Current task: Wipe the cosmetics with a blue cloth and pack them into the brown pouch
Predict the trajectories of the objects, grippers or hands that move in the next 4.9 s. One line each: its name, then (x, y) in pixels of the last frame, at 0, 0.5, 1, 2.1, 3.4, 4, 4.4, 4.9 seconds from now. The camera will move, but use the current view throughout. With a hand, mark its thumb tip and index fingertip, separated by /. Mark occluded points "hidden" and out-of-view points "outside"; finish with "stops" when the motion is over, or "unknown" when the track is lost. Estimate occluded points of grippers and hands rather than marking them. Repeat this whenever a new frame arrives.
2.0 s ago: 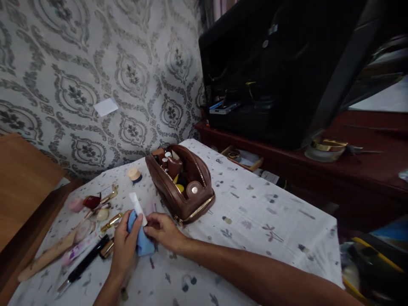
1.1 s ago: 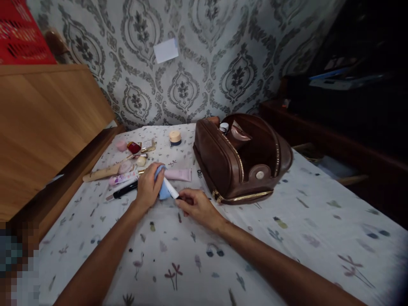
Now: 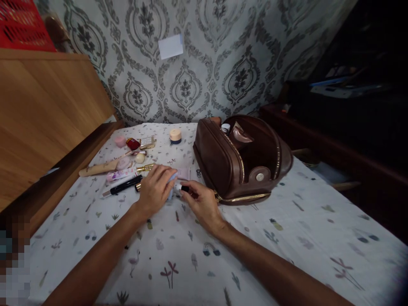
blue cloth: (171, 184) (165, 190) (151, 190) (149, 198) (154, 208) (210, 196) (228, 171) (230, 173)
white tube with black cap: (178, 186) (176, 182) (173, 179) (169, 184) (174, 183) (257, 169) (349, 127) (244, 120)
left hand: (176, 178)/(179, 173) (168, 170)/(165, 181) (164, 175)/(163, 175) (160, 182)/(159, 182) (163, 186)/(158, 196) (224, 168)/(212, 179) (234, 161)/(240, 149) (227, 163)/(243, 148)
right hand: (181, 191)/(178, 187) (184, 185)/(181, 180) (187, 179)/(187, 179) (183, 180)/(186, 188) (190, 175)/(190, 173) (316, 156)/(303, 146) (394, 116)/(387, 108) (252, 107)/(245, 107)

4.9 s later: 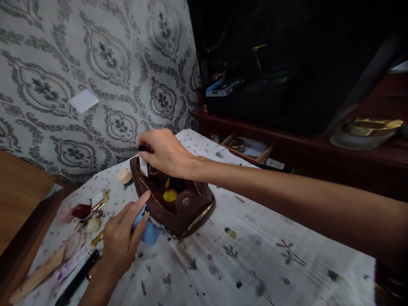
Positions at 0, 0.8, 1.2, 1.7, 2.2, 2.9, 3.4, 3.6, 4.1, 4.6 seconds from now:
blue cloth: (147, 227) (145, 231) (147, 232) (141, 241) (135, 265) (96, 264) (82, 233) (98, 224) (100, 214) hidden
pale pink squeeze tube: (102, 250) (102, 250) (102, 250) (102, 250) (102, 250) (118, 232) (125, 237) stops
left hand: (145, 212)/(151, 192) (145, 213)/(150, 192) (146, 213)/(150, 191) (144, 223)/(141, 198) (136, 281)/(142, 262) (99, 264)/(103, 255) (83, 234)/(86, 228) (98, 222)/(101, 221) (99, 215)/(97, 212) (99, 204)/(95, 201)
right hand: (143, 151)/(139, 153) (145, 157)/(137, 155) (150, 162)/(143, 161) (135, 157)/(130, 161) (120, 265)/(112, 269) (124, 239)/(124, 230) (132, 242)/(127, 232) stops

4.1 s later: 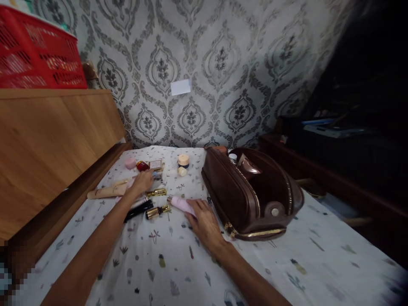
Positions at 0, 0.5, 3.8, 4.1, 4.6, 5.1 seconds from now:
blue cloth: (156, 176) hidden (142, 184) (147, 183) (157, 183) (166, 211)
pink lip gloss with silver cap: (158, 173) (158, 173) (158, 173) (161, 184) (164, 181) (178, 208)
gold-edged rectangular compact: (156, 164) (158, 165) (165, 169) stops
left hand: (156, 176)/(155, 173) (157, 168)/(154, 164) (145, 181)/(149, 177) (158, 186)/(159, 183) (160, 186)/(160, 185) (171, 211)/(175, 204)

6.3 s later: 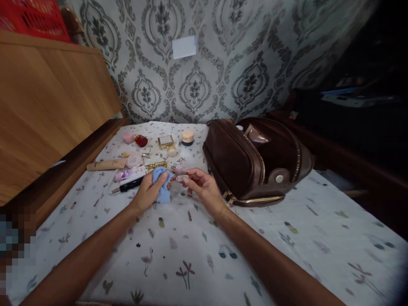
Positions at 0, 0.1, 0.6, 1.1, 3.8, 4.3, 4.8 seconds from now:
blue cloth: (163, 185) (161, 185) (162, 183) (161, 187) hidden hidden (264, 155)
pink lip gloss with silver cap: (178, 178) (179, 179) (175, 182) (170, 180) (319, 192) (350, 107) (322, 103)
left hand: (169, 172)/(168, 183) (166, 169)/(168, 177) (170, 175)/(166, 172) (162, 167)/(166, 166) unknown
right hand: (182, 178)/(182, 175) (180, 180)/(183, 177) (174, 183)/(178, 189) (174, 184)/(174, 185) (327, 204)/(311, 185) (379, 108)/(357, 102) (336, 107)/(325, 101)

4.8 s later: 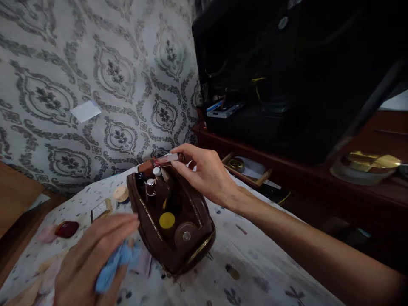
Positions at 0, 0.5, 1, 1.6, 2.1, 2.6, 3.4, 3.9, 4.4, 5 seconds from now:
blue cloth: (115, 264) (150, 213) (144, 207) (107, 274) (119, 284) (121, 293) (116, 285) (127, 287) (126, 287) (124, 285)
pink lip gloss with silver cap: (166, 159) (169, 159) (171, 154) (148, 189) (149, 194) (145, 195) (149, 194) (151, 200) (152, 205) (152, 205)
left hand: (116, 252)/(134, 222) (153, 206)/(169, 187) (147, 201)/(161, 183) (111, 260)/(119, 244) (122, 272)/(131, 255) (125, 283)/(133, 263) (121, 274)/(129, 260) (132, 278)/(137, 262) (131, 277)/(137, 263) (127, 279)/(132, 258)
right hand: (174, 161)/(167, 157) (180, 159)/(173, 156) (177, 155)/(173, 151) (151, 187)/(145, 189) (151, 192)/(145, 194) (150, 197)/(144, 201) (152, 191)/(145, 193) (142, 204)/(137, 203) (150, 185)/(148, 194) (139, 301)/outside

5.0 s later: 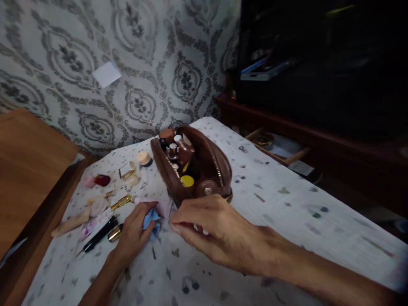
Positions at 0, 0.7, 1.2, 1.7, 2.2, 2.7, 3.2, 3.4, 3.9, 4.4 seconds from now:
blue cloth: (152, 222) (113, 218) (118, 212) (118, 220) (106, 235) (111, 244) (113, 250) stops
ornate gold cosmetic tube: (122, 202) (122, 202) (125, 202) (132, 212) (142, 218) (138, 222) (141, 228) (138, 227) (139, 232) (137, 234)
left hand: (154, 219)/(157, 206) (108, 208)/(115, 199) (118, 208)/(121, 200) (122, 220)/(128, 212) (105, 228)/(112, 211) (119, 232)/(125, 222) (119, 228)/(120, 243) (115, 230)/(122, 228) stops
right hand: (173, 223)/(169, 234) (151, 226)/(143, 219) (152, 224)/(146, 210) (146, 226)/(139, 211) (141, 230)/(143, 222) (137, 235)/(141, 226) (144, 236)/(139, 225) (143, 236)/(140, 227) (143, 239)/(138, 232) (139, 244)/(137, 234)

